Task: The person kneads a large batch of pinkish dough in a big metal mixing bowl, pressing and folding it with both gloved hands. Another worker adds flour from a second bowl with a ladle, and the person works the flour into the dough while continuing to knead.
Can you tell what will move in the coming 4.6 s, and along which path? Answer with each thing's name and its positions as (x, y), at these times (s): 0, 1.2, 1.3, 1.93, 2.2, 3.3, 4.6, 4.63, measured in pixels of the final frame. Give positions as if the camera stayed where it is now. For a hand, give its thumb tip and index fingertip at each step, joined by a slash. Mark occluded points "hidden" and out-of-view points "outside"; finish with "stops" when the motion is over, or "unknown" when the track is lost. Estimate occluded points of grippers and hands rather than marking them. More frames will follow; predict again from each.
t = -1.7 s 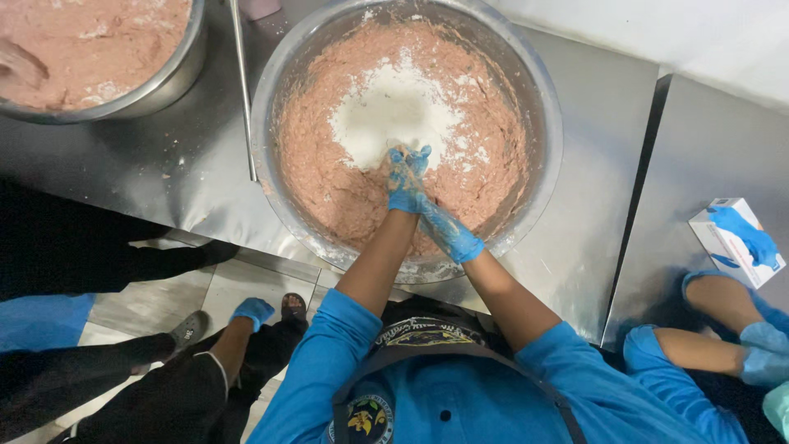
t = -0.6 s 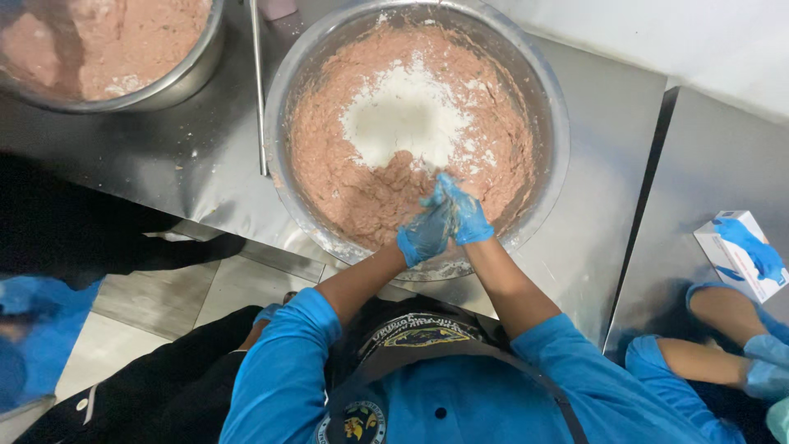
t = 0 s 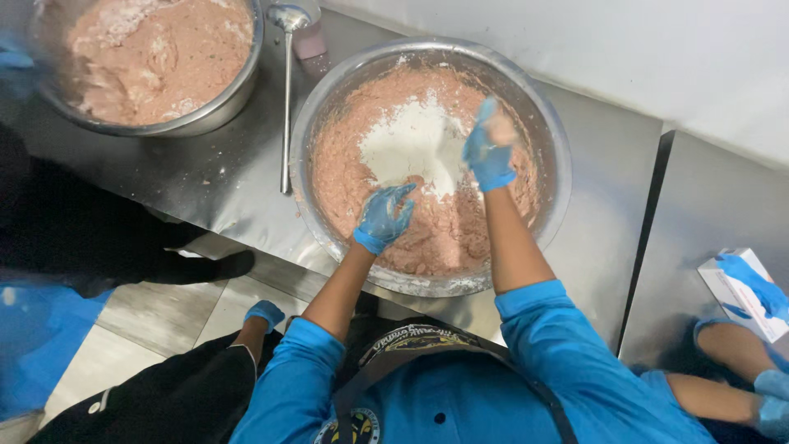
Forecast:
left hand: (411, 204)/(413, 188) (396, 210)/(394, 211) (395, 205)/(393, 207) (394, 195)/(392, 200) stops
right hand: (465, 142)/(471, 145) (462, 214)/(460, 219) (462, 213)/(459, 219) (463, 206)/(458, 211) stops

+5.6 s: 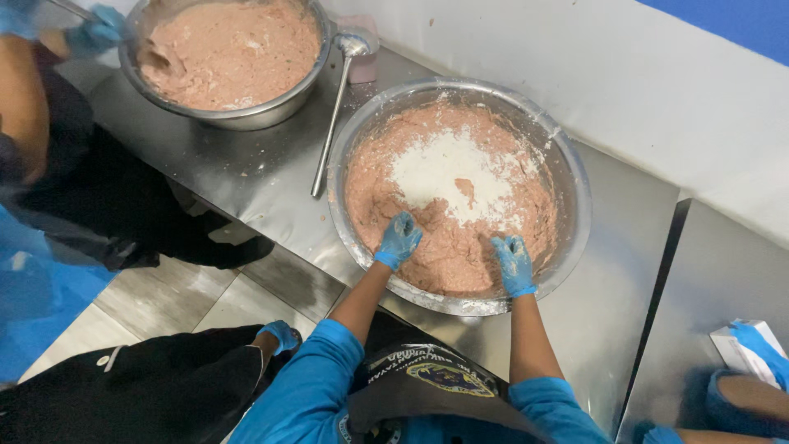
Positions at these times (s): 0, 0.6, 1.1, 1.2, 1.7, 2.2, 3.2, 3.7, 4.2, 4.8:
left hand: (422, 227)/(414, 223) (426, 230)/(418, 225) (421, 237)/(416, 238) stops
right hand: (495, 238)/(502, 243) (494, 244)/(496, 242) (487, 248)/(493, 252) (486, 249)/(492, 252) (487, 249)/(493, 253) (488, 251)/(493, 256) (483, 252)/(488, 250) stops

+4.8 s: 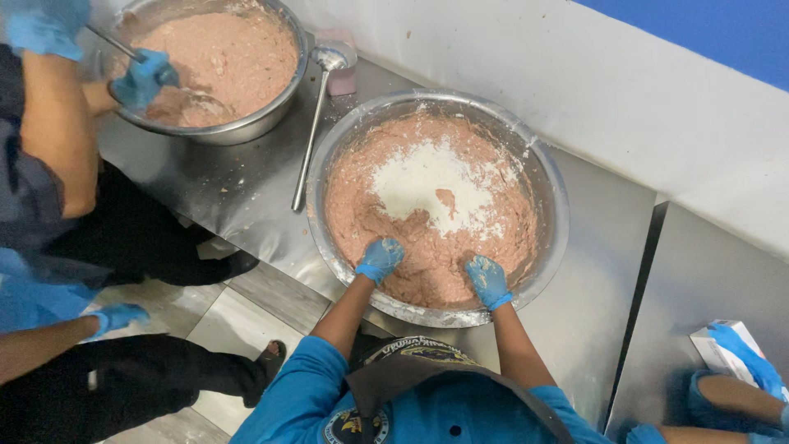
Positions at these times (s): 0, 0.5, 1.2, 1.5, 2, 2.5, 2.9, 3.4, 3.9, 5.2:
left hand: (404, 250)/(399, 253) (406, 246)/(399, 250) (408, 245)/(402, 248) (407, 246)/(401, 248) (408, 244)/(401, 247) (409, 244)/(403, 245) (409, 244)/(403, 246) (411, 242)/(404, 244) (410, 243)/(405, 245) (379, 207)/(400, 206)
right hand: (462, 261)/(467, 257) (460, 260)/(464, 256) (463, 259)/(466, 255) (462, 258)/(468, 254) (463, 256)/(470, 255) (462, 255)/(469, 255) (461, 256)/(468, 251) (462, 254)/(470, 251) (462, 254)/(469, 256) (549, 264)/(510, 228)

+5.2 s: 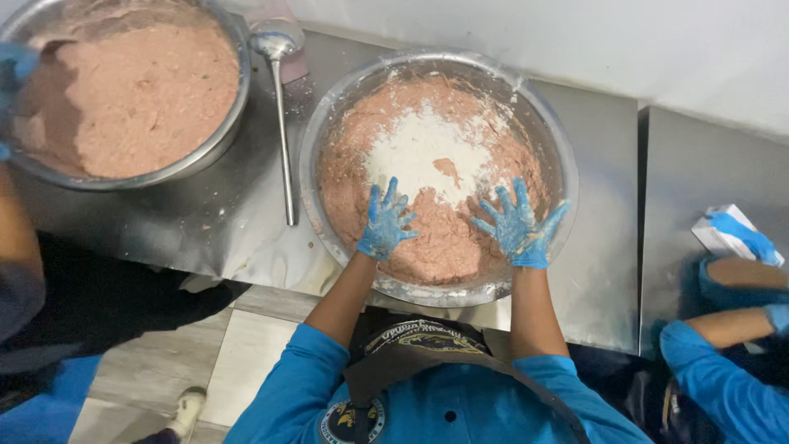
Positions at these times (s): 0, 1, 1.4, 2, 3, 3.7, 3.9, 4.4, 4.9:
pinkish dough topped with flour: (432, 180) (436, 183) (432, 193) (428, 198) (422, 193) (427, 180) (424, 188) (421, 191) (426, 186)
left hand: (375, 193)/(394, 185) (353, 145)/(344, 138) (361, 140)/(347, 154) (408, 248)/(402, 253) (367, 263)/(359, 253) (382, 115)/(376, 121) (336, 135)/(330, 144) (409, 242)/(401, 249) (400, 124)/(392, 132)
right hand: (567, 208)/(517, 180) (522, 152)/(515, 136) (491, 135)/(496, 137) (478, 242)/(454, 251) (494, 198)/(487, 217) (452, 103)/(440, 100) (496, 118)/(498, 138) (457, 223)/(437, 229) (434, 111)/(421, 110)

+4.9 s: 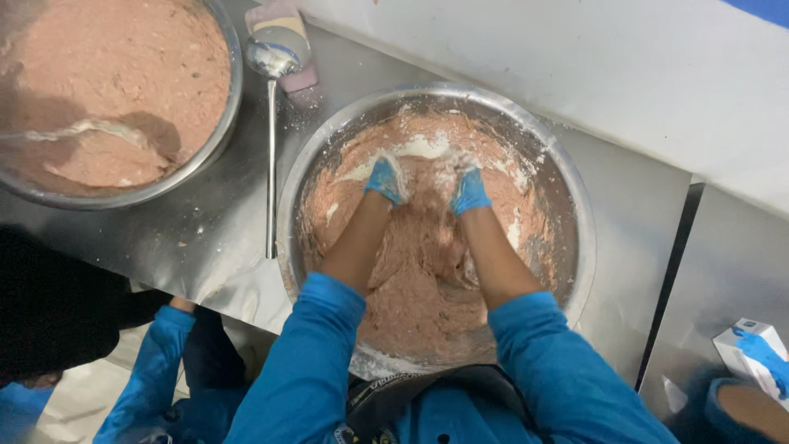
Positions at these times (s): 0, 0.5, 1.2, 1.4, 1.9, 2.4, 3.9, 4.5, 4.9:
left hand: (411, 155)/(402, 159) (350, 243)/(347, 250) (425, 155)/(414, 158) (421, 143)/(405, 145) (419, 160)/(409, 143) (422, 170)/(419, 134) (391, 208)/(425, 208) (375, 228)/(419, 208) (402, 245)/(438, 247)
right hand: (449, 153)/(437, 145) (508, 236)/(490, 247) (444, 127)/(425, 132) (443, 140)/(441, 135) (482, 158)/(472, 139) (485, 159)/(472, 147) (491, 226)/(444, 219) (444, 259)/(413, 253) (431, 236)/(421, 228)

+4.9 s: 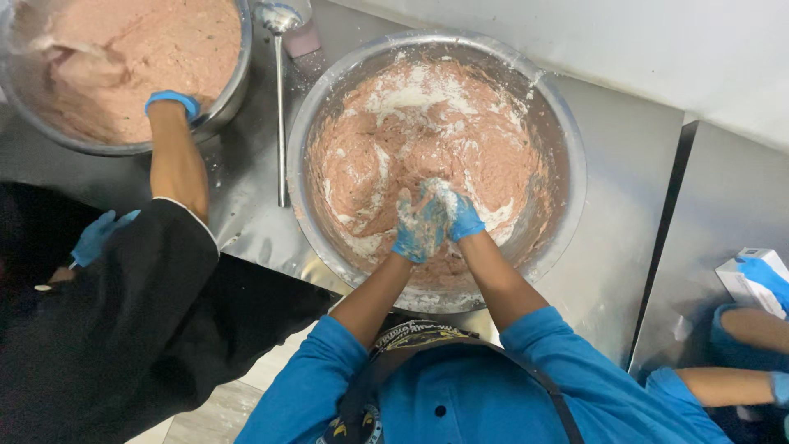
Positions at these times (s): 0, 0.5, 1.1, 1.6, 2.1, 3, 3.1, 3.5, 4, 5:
pinkish dough topped with flour: (427, 168) (427, 171) (429, 174) (429, 185) (427, 200) (427, 191) (428, 193) (432, 195) (431, 189) (432, 186)
left hand: (404, 190)/(438, 188) (449, 187)/(461, 192) (391, 201)/(372, 187) (375, 89)/(382, 102) (416, 202)/(415, 171) (432, 224)/(427, 190) (413, 241)/(403, 219) (371, 191)/(362, 199) (409, 250)/(403, 236) (411, 245)/(424, 253)
right hand: (432, 181)/(422, 176) (421, 221)/(418, 200) (502, 168)/(494, 152) (477, 100)/(478, 85) (441, 187)/(445, 177) (433, 236)/(432, 206) (440, 236)/(438, 214) (497, 238)/(497, 232) (435, 256)/(436, 234) (415, 273)/(408, 255)

